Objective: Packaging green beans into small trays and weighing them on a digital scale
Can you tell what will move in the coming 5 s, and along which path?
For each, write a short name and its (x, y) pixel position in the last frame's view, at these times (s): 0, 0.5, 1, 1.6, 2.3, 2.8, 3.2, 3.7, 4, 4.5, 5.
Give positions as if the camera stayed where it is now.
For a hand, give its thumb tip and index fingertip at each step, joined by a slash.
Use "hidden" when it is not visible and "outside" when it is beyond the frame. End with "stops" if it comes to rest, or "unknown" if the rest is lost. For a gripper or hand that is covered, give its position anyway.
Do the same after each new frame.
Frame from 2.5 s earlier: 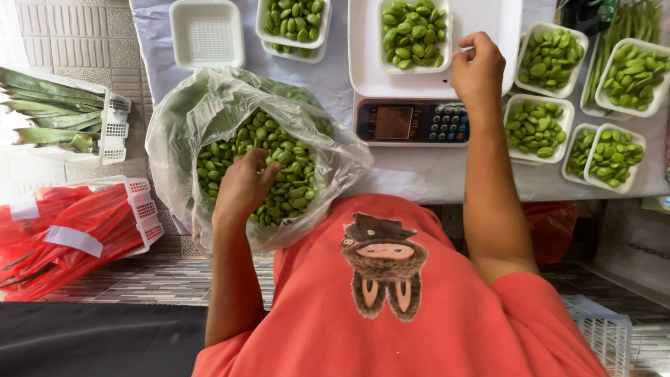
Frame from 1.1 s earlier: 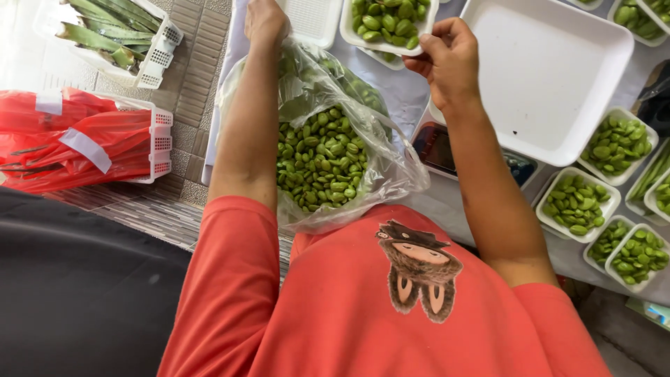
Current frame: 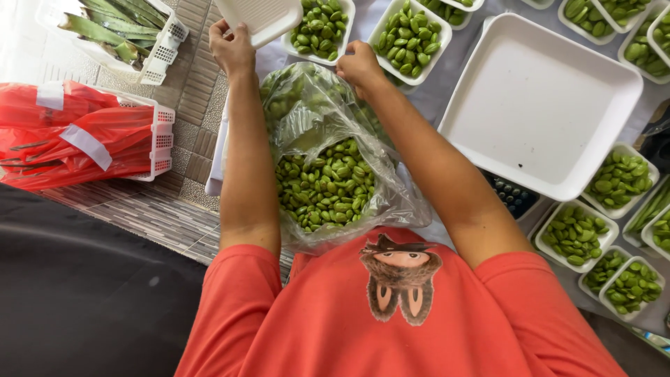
small white foam tray with textured base: (261, 13) hidden hidden (526, 101) (512, 114) stops
right hand: (340, 64)/(341, 48) (370, 91)/(368, 71) (458, 93)/(454, 80) (547, 137)/(556, 128) (432, 162)/(423, 159) (318, 180)/(313, 152) (317, 190)/(319, 153) (329, 229)/(322, 186) (330, 228)/(323, 187) (331, 230)/(328, 182) (329, 223)/(327, 187)

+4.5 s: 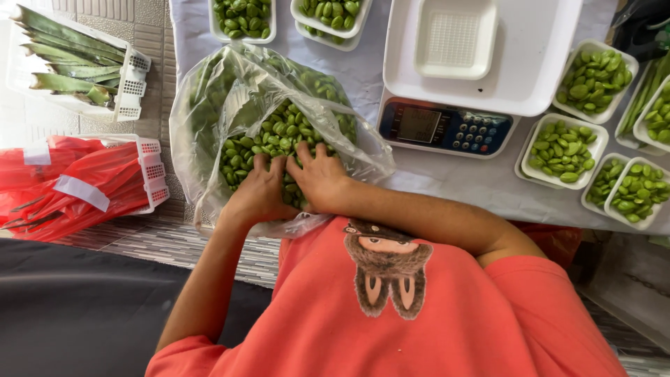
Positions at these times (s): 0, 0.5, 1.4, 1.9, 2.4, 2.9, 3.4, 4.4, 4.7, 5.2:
handful of green beans: hidden hidden (283, 155) (292, 116) (451, 10) (463, 44) (453, 36) stops
left hand: (297, 214)/(283, 163) (300, 208)/(284, 165) (302, 156)/(288, 144) (321, 128)/(302, 104) (477, 27)/(472, 15) (458, 20)/(464, 7) (457, 16)/(473, 11) (263, 139)/(254, 119) (252, 126)/(237, 96) (278, 176)/(272, 158)
right hand: (306, 207)/(290, 160) (302, 201)/(290, 165) (271, 142)/(282, 145) (280, 104)/(291, 109) outside/(457, 4) (489, 20)/(477, 26) (507, 30)/(489, 27) (285, 151)/(268, 124) (270, 162)/(257, 121) (298, 197)/(286, 164)

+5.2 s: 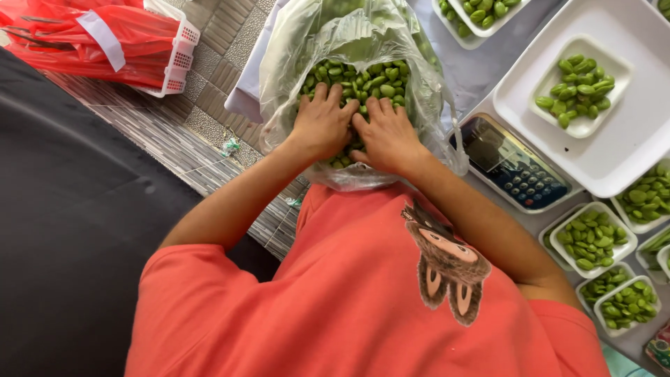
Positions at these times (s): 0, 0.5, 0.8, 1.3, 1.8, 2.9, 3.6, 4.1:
handful of green beans: hidden hidden hidden hidden (361, 129) (369, 107) (372, 95) (374, 101)
left hand: (348, 127)/(352, 108) (339, 165)/(348, 113) (341, 164)/(351, 117) (353, 166)/(360, 119) (363, 147)/(360, 118) (372, 97)/(377, 92) (378, 85)/(384, 77) (375, 88)/(382, 81)
right hand: (353, 157)/(361, 120) (359, 168)/(360, 124) (361, 167)/(361, 123) (359, 168)/(356, 131) (363, 153)/(356, 117) (379, 104)/(376, 90) (372, 108)/(381, 98) (379, 121)/(386, 110)

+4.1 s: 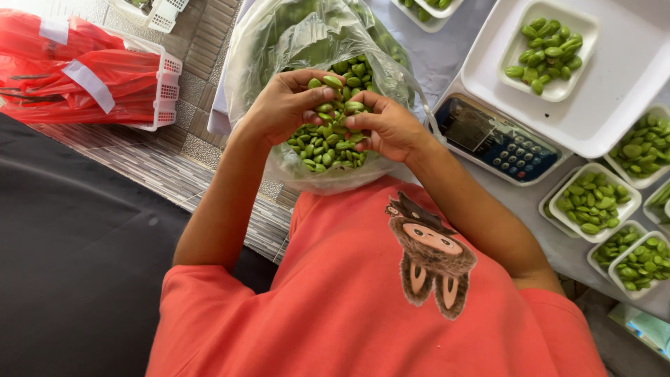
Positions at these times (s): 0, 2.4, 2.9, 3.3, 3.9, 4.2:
handful of green beans: (336, 105) (365, 99) (410, 104) (397, 101) (408, 95) (454, 104)
left hand: (333, 92)/(340, 85) (374, 96)/(384, 81) (414, 103)/(427, 94) (402, 98)/(412, 92) (417, 94)/(428, 85) (456, 102)/(472, 87)

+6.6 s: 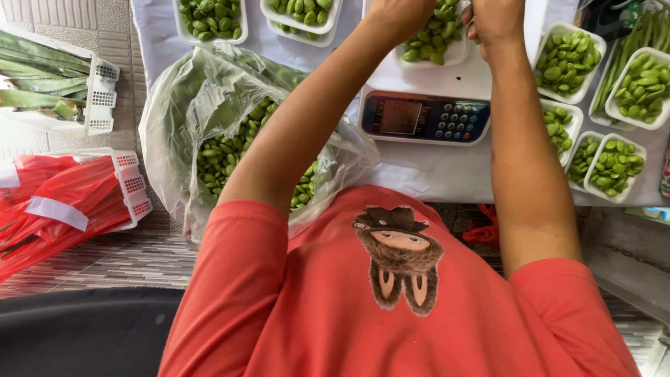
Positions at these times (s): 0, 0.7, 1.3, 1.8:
handful of green beans: hidden (470, 4) (475, 16) (481, 27)
left hand: (298, 24)/(298, 25) (287, 45)/(290, 46) unknown
right hand: outside outside outside (459, 17)/(465, 23)

